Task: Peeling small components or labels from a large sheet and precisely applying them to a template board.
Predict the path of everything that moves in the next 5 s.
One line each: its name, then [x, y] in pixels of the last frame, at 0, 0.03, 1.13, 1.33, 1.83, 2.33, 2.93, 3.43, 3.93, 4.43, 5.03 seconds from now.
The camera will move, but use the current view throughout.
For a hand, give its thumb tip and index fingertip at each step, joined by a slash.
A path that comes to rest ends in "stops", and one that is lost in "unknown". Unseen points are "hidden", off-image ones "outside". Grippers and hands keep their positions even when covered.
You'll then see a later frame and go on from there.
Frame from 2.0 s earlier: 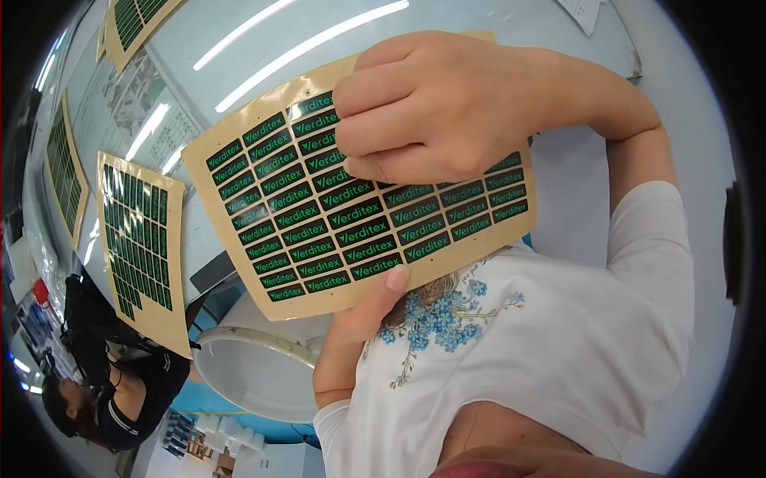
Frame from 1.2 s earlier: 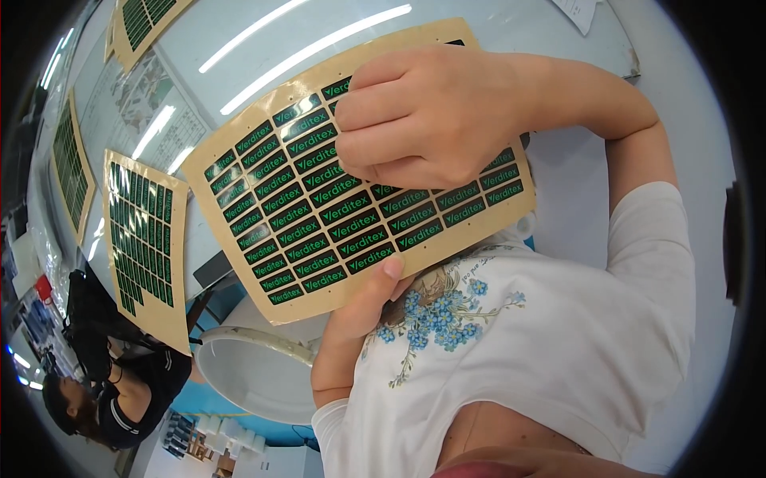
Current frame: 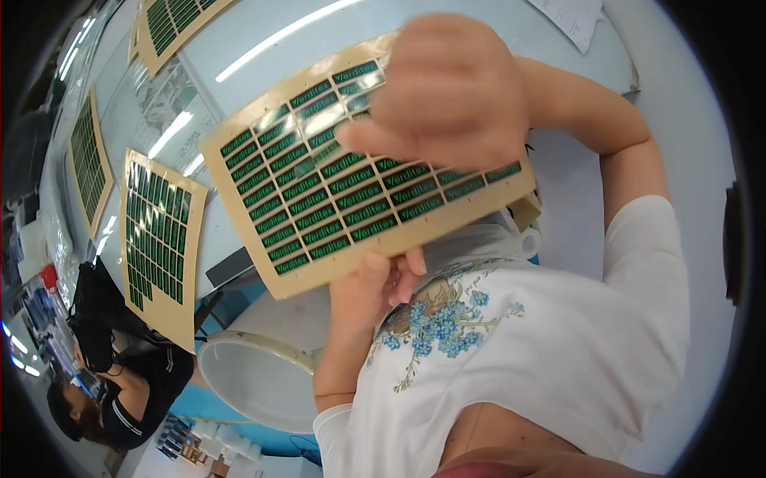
tan sheet full of green labels: [357, 161] [358, 133] stops
green Verditex label: [321, 155] [327, 174] [391, 229] [388, 227] [417, 257] [421, 253] [399, 255] [393, 239] [387, 247] [382, 254] [467, 142]
left hand: [393, 249]/[419, 244] [391, 253]/[424, 249] [351, 241]/[377, 251] [348, 241]/[375, 250] [391, 264]/[395, 258] [404, 266]/[400, 256] [387, 261]/[378, 248] [390, 252]/[325, 238] [379, 245]/[381, 206] [381, 238]/[394, 191] [451, 136]/[441, 95]
right hand: [369, 119]/[352, 124] [380, 130]/[363, 143] [425, 186]/[425, 206] [422, 184]/[422, 204] [447, 220]/[442, 220] [433, 217]/[459, 195] [446, 231]/[447, 218] [427, 211]/[411, 196] [438, 229]/[425, 220] [446, 66]/[456, 54] [453, 60]/[452, 50]

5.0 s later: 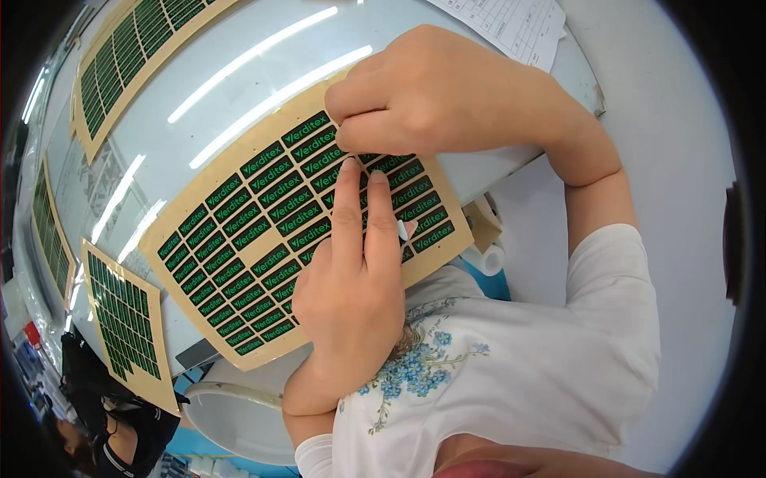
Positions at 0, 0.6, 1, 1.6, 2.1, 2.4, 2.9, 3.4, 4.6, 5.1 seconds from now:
green Verditex label: hidden hidden hidden [332, 152] [307, 193] [313, 224] [313, 229] [315, 228] [314, 236] [314, 234]
left hand: [386, 223]/[372, 181] [381, 224]/[382, 181] [392, 223]/[384, 185] [374, 224]/[384, 175] [298, 261]/[285, 230] [278, 260]/[277, 235] [285, 259]/[289, 239] unknown
right hand: [384, 136]/[382, 126] [388, 141]/[378, 127] [393, 140]/[384, 129] [386, 147]/[377, 134] [388, 168]/[353, 159] [386, 192]/[357, 191] [385, 197]/[360, 197] [385, 199]/[364, 198] [380, 200]/[357, 197] [384, 202]/[354, 195]

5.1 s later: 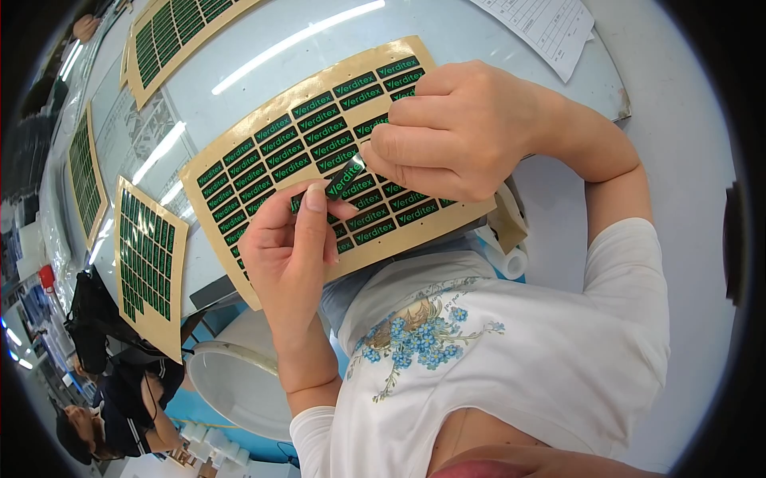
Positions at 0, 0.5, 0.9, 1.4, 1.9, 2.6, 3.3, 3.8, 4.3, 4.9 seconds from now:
green Verditex label: [345, 178] [345, 179] [348, 180] [379, 222] [395, 220] hidden hidden hidden hidden hidden
right hand: [411, 158]/[385, 147] [411, 158]/[385, 147] [413, 160]/[386, 149] [405, 197]/[379, 195] [408, 242]/[399, 216] [424, 231]/[444, 209] [425, 242]/[467, 216] [424, 232]/[433, 225] [425, 226]/[428, 217] [435, 236]/[437, 227]

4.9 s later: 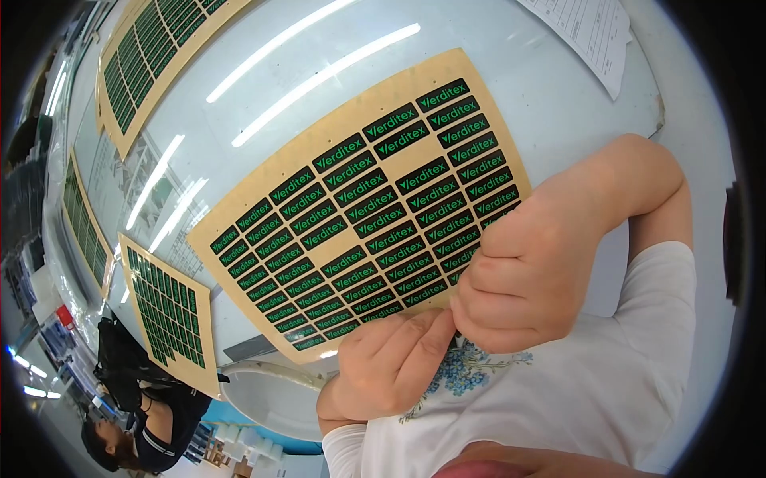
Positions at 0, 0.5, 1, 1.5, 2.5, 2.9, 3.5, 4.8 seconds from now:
left hand: [433, 335]/[443, 304] [455, 328]/[459, 295] [460, 329]/[449, 306] [447, 328]/[447, 315] [300, 400]/[299, 402] [262, 365]/[263, 366] [197, 371]/[201, 351] [189, 362]/[189, 344]
right hand: [484, 297]/[487, 287] [478, 322]/[511, 286] [475, 327]/[516, 290] [473, 337]/[506, 289] [491, 219]/[476, 172] [454, 103]/[461, 109] [258, 323]/[245, 336] [194, 348]/[185, 344]

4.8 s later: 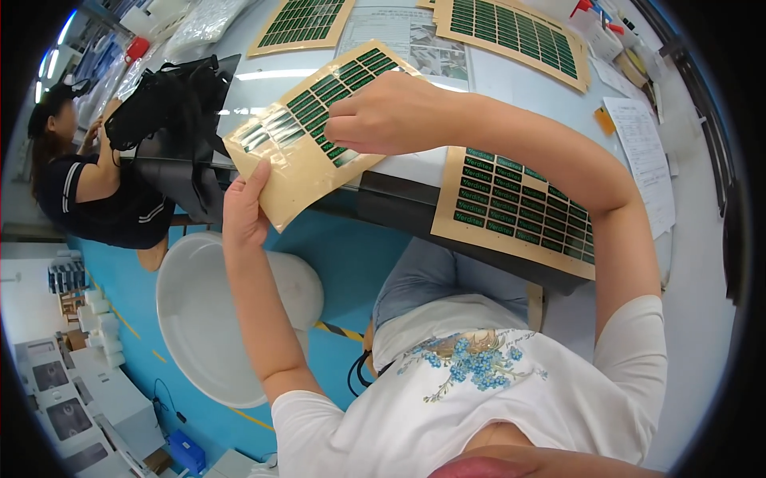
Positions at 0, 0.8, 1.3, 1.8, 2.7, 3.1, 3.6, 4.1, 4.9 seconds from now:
partly used tan label sheet: [317, 131] [336, 128] [339, 123] [341, 122] [350, 97] stops
green Verditex label: hidden hidden hidden [321, 99] [474, 194] [500, 215] [529, 233] [525, 237] [544, 250]
left hand: [262, 162]/[272, 157] [300, 161]/[301, 143] [312, 156]/[309, 136] [313, 152]/[312, 134] [442, 202]/[474, 203] [445, 183]/[485, 220] [503, 195]/[511, 235] [503, 190]/[511, 243] [542, 252]/[527, 237]
right hand: [351, 142]/[356, 130] [315, 148]/[325, 128] [318, 130]/[329, 113] [329, 92]/[344, 81] [488, 223]/[499, 225] [536, 224]/[542, 205] [553, 226]/[547, 222] [547, 232]/[543, 232] [557, 269]/[568, 266]

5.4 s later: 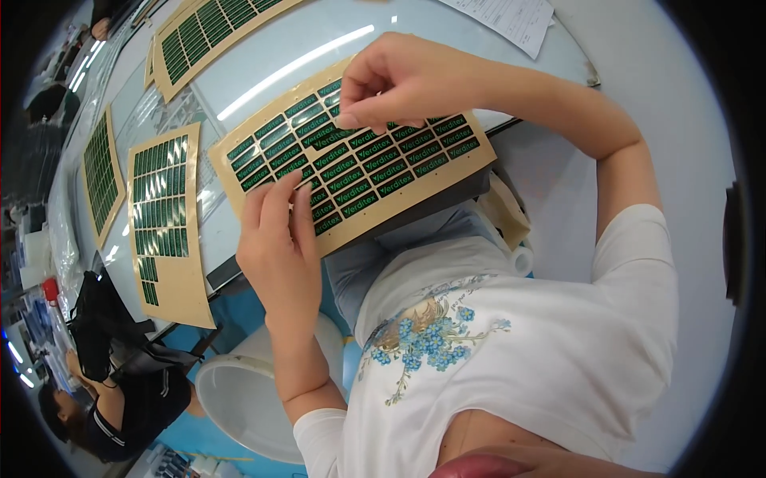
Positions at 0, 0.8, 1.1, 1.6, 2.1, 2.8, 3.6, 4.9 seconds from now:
left hand: [306, 195]/[301, 181] [301, 175]/[299, 159] stops
right hand: [352, 130]/[363, 125] [331, 131]/[352, 133] [331, 130]/[353, 133] [331, 128]/[355, 130] [331, 129]/[352, 132] [332, 129]/[355, 132] [335, 130]/[357, 127] [259, 158]/[262, 154]

